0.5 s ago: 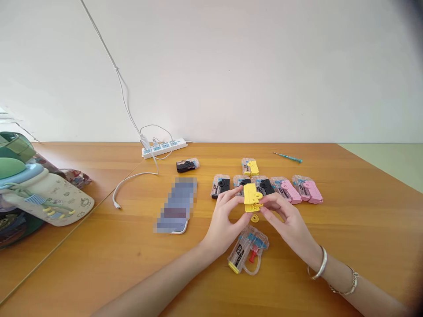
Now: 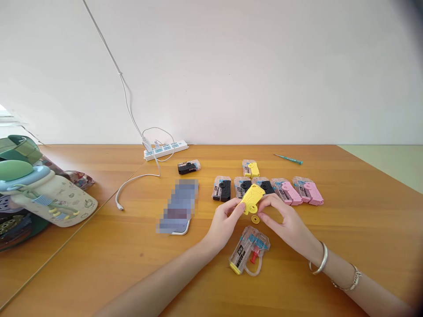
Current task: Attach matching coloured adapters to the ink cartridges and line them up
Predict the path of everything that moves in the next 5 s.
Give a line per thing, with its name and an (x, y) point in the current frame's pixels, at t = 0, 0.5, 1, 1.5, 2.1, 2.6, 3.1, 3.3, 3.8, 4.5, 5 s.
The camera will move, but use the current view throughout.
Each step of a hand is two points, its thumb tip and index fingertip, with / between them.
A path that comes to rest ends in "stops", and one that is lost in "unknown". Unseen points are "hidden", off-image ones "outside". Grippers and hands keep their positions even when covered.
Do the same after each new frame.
yellow plastic adapter: (252, 197) (249, 198) (254, 204) (251, 204) (249, 202) (249, 202) (251, 204) (252, 204) (253, 202) (275, 189) (269, 194)
small yellow disc: (255, 219) (255, 219) (258, 214) (255, 214) (255, 212) (254, 210) (254, 212) (255, 214) (255, 212) (268, 194) (262, 195)
left hand: (246, 203)/(251, 213) (242, 203)/(251, 207) (249, 210)/(254, 215) (251, 209)/(256, 214) (252, 211)/(255, 213) (251, 210)/(252, 212) (251, 214)/(251, 218) (252, 215)/(251, 220) (251, 214)/(250, 219) (257, 234)/(258, 219) (258, 227)/(257, 222)
right hand: (261, 211)/(260, 213) (254, 217)/(257, 219) (262, 214)/(257, 215) (260, 216)/(250, 211) (259, 216)/(249, 208) (259, 212)/(258, 211) (257, 213)/(255, 219) (257, 214)/(256, 221) (257, 214)/(258, 222) (275, 191)/(274, 191) (271, 197)/(270, 197)

